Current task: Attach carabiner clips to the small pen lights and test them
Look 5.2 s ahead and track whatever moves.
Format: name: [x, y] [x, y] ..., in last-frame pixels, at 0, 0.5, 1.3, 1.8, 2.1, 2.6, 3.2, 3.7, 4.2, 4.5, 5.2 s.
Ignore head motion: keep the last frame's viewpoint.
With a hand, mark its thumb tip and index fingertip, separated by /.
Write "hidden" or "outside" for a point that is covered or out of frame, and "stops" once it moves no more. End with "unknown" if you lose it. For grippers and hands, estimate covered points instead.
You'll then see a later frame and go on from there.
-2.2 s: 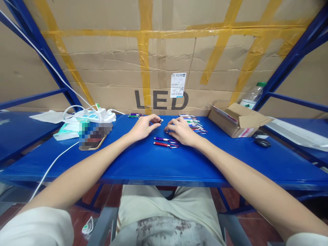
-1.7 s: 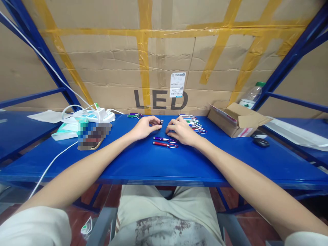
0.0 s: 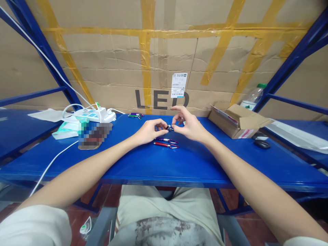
black pen light: [166, 128] [166, 129] [165, 126] [162, 121] [162, 122] [162, 121] [163, 124] [163, 126] [165, 129] [165, 129] [162, 121]
left hand: [170, 131]/[167, 129] [170, 132]/[168, 130] [167, 129]/[168, 127] [164, 125]/[162, 123] [164, 126]/[162, 124] [165, 125]/[162, 123] [164, 128]/[163, 125] [164, 130]/[164, 127] [167, 131]/[166, 130] [166, 131]/[166, 130] [166, 126]/[163, 124]
right hand: [174, 126]/[170, 110] [172, 128]/[167, 109] [173, 127]/[168, 124] [171, 132]/[169, 134] [173, 136]/[173, 136] [173, 135]/[173, 136] [174, 136]/[169, 129] [174, 132]/[169, 124] [170, 128]/[166, 113] [170, 127]/[165, 112] [173, 129]/[168, 128]

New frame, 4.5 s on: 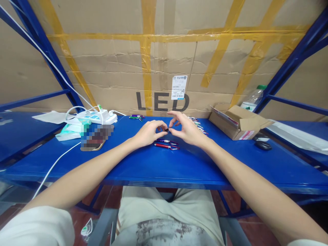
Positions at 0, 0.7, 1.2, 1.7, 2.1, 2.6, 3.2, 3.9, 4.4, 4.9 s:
black pen light: [166, 131] [162, 123] [164, 125] [164, 128] [165, 128] [164, 129] [165, 128] [164, 126] [165, 128] [167, 129]
left hand: [167, 133]/[167, 131] [166, 128]/[164, 125] [165, 128]/[166, 126] stops
right hand: [171, 129]/[166, 114] [173, 131]/[169, 129] [171, 133]/[169, 133] [172, 126]/[170, 127] [171, 126]/[168, 127] [171, 127]/[171, 129] [169, 128]/[173, 127] [170, 127]/[168, 125] [169, 129]/[173, 128] [170, 130]/[174, 129]

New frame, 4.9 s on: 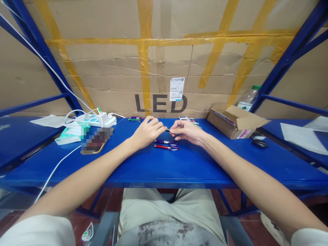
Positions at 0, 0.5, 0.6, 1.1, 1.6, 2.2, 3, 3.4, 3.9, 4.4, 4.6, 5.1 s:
black pen light: [166, 130] [164, 128] [164, 128] [165, 128] [165, 128] [164, 128] [164, 129] [160, 125] [162, 128] stops
small metal carabiner clip: hidden hidden hidden hidden hidden hidden hidden [170, 131] [169, 130] [167, 128] [167, 126] [166, 125]

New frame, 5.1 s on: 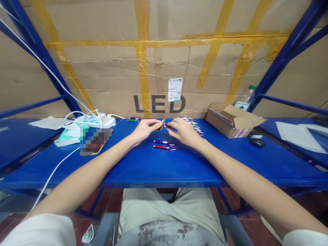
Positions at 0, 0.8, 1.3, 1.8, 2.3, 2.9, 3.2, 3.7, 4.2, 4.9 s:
left hand: [165, 123]/[165, 125] [167, 127]/[167, 126] [167, 127]/[167, 126] [167, 127]/[167, 127] [168, 129]/[168, 129] [167, 130]/[168, 130] [168, 131]/[168, 130] [168, 132]/[168, 130] [167, 130]/[168, 128] [165, 130]/[165, 135]
right hand: [168, 129]/[166, 129] [167, 130]/[166, 134] [167, 131]/[169, 135] [167, 130]/[172, 135] [166, 133]/[167, 136] [166, 132]/[163, 135] [167, 133]/[169, 137] [169, 134]/[173, 138] [170, 131]/[174, 135] [170, 129]/[176, 133]

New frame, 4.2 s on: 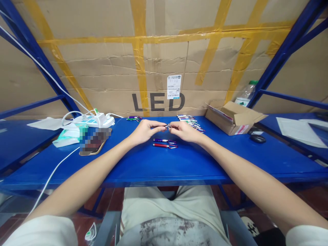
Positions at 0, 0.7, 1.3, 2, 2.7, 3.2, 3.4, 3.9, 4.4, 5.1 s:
black pen light: [164, 128] [163, 128] [162, 127] [160, 124] [160, 128] [161, 132] [162, 135] stops
small metal carabiner clip: [168, 126] [168, 125] [167, 126] [168, 124] [169, 128] [170, 133] [171, 136] stops
left hand: [166, 128]/[167, 126] [164, 128]/[165, 133] [164, 128]/[166, 130] [162, 125]/[162, 124] [161, 130]/[161, 129] [161, 133]/[161, 133] [162, 135]/[162, 135] [163, 135]/[162, 137] [159, 131]/[158, 135] [155, 131]/[153, 133]
right hand: [169, 129]/[173, 133] [169, 127]/[175, 131] [169, 128]/[171, 132] [170, 124]/[172, 128] [172, 125]/[170, 126] [173, 130]/[173, 131] [174, 134]/[173, 134] [176, 135]/[174, 136] [174, 132]/[172, 133] [172, 131]/[169, 132]

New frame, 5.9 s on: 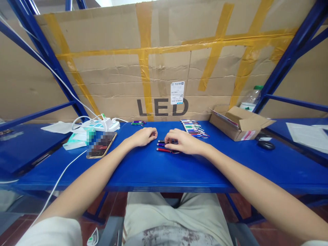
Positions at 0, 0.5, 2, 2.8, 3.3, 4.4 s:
red pen light with carabiner: [165, 150] [163, 144] [172, 132] [172, 133] stops
left hand: [156, 137]/[156, 138] [153, 132]/[154, 133] [144, 109]/[159, 118] [144, 109]/[160, 118] [144, 109]/[160, 118] [169, 135]/[166, 133]
right hand: [165, 146]/[167, 146] [164, 145]/[166, 147] [171, 134]/[169, 136] [171, 135]/[169, 137] stops

